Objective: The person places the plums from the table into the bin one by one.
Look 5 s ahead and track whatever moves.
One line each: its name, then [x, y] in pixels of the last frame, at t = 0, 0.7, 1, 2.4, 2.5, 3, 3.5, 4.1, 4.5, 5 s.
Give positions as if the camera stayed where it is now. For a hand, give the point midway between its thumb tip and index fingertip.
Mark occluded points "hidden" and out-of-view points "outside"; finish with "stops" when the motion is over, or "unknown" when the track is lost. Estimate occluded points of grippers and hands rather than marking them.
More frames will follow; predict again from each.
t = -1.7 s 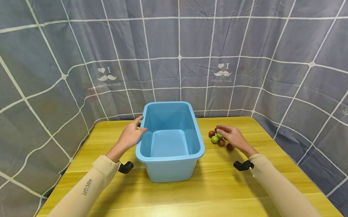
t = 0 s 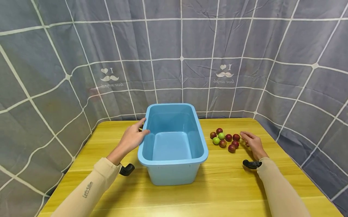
red plum: [236, 137] [236, 137] [236, 137] [237, 136] [237, 137] [236, 134] [233, 128] [225, 118] [218, 113] [209, 110]
right hand: [240, 132] [237, 135] [236, 135] [236, 136] [236, 136] [236, 134] [233, 128] [224, 118] [217, 113] [209, 110]

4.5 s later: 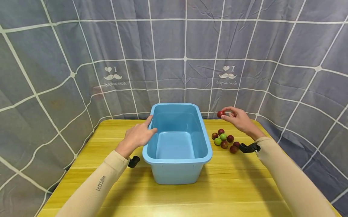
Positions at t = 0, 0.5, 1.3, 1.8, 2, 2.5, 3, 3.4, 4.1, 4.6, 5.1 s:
red plum: [221, 114] [213, 111] [199, 112] [193, 110] [191, 110] [184, 111] [176, 114] [174, 118] [171, 135] stops
right hand: [220, 114] [212, 111] [197, 113] [190, 111] [187, 110] [180, 111] [173, 115] [171, 118] [174, 118] [178, 117] [186, 117]

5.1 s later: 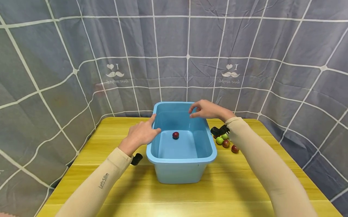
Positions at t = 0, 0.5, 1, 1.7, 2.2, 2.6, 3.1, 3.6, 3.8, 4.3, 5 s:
right hand: [188, 116] [201, 113] [217, 112] [231, 121] [235, 129] [237, 135] [239, 139] [238, 141] stops

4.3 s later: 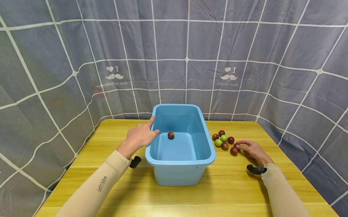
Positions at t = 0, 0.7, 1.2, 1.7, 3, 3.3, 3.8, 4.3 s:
red plum: [237, 146] [237, 147] [238, 145] [240, 143] [229, 125] [225, 121] [216, 112] [204, 107]
right hand: [236, 145] [236, 145] [238, 143] [239, 141] [229, 124] [224, 119] [215, 111] [202, 106]

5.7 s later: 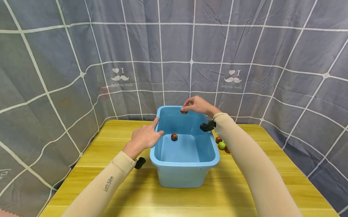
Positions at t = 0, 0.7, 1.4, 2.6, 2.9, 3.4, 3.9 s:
red plum: [184, 110] [185, 117] [187, 136] stops
right hand: [181, 110] [181, 118] [183, 121] [193, 114] [201, 114] [217, 118] [228, 126]

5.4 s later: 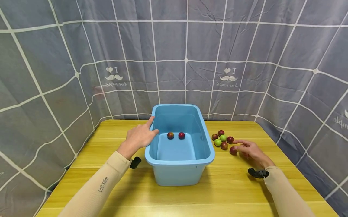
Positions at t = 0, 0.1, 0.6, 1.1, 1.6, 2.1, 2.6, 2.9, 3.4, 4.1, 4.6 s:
red plum: [233, 151] [233, 151] [233, 151] [233, 150] [234, 151] [234, 150] [234, 147] [233, 143] [231, 137] [225, 129] [219, 122]
right hand: [233, 146] [233, 146] [232, 148] [232, 148] [232, 148] [232, 148] [232, 146] [232, 142] [229, 136] [223, 128] [217, 121]

